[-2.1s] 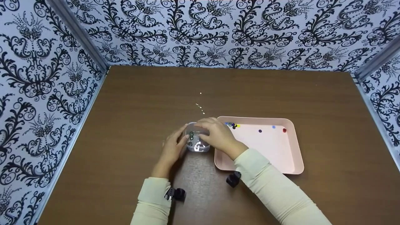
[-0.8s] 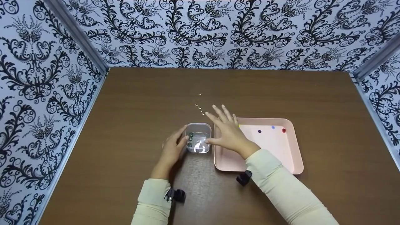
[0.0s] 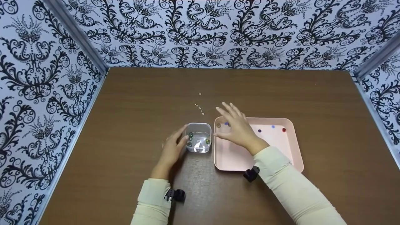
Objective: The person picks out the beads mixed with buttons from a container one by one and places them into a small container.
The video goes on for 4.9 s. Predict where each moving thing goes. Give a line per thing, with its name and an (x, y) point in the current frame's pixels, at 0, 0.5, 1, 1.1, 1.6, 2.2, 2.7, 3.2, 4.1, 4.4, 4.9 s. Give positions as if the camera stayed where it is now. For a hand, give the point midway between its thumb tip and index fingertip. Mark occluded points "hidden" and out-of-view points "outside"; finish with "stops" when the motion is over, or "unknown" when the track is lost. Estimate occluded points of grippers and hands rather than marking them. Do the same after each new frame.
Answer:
right hand: (216, 123) (222, 120) (228, 117) (228, 116) (232, 115) (234, 113) (234, 116) (234, 120) (233, 124) stops

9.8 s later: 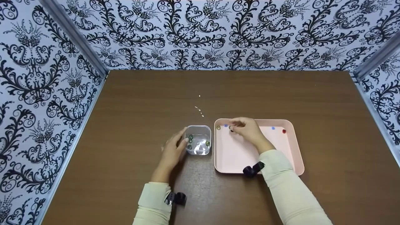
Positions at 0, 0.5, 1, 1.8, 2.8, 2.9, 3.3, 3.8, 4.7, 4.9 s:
dark green glass bead: (230, 128) (230, 126) (230, 125) (229, 123) (222, 124) (221, 125) (218, 126) (213, 127) (207, 130) (206, 130)
right hand: (231, 127) (232, 125) (232, 124) (231, 123) (224, 125) (224, 126) (220, 126) (216, 128) (208, 131) (206, 131)

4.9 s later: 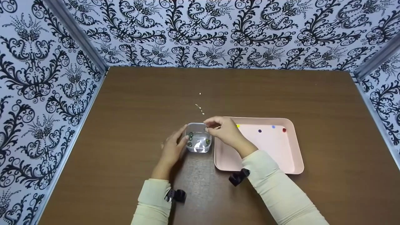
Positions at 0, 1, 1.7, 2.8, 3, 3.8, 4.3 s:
dark green glass bead: (206, 128) (203, 131) (200, 133) stops
right hand: (207, 129) (203, 132) (200, 134) (197, 136) (197, 136) (196, 132) (199, 128)

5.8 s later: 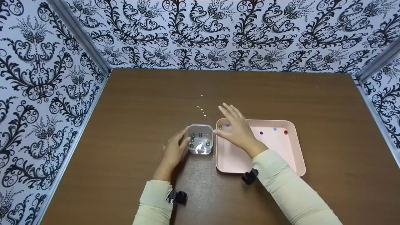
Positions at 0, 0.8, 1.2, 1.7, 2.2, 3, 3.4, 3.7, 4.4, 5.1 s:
right hand: (217, 120) (221, 117) (223, 117) (225, 118) (226, 120) (225, 124) (224, 126) stops

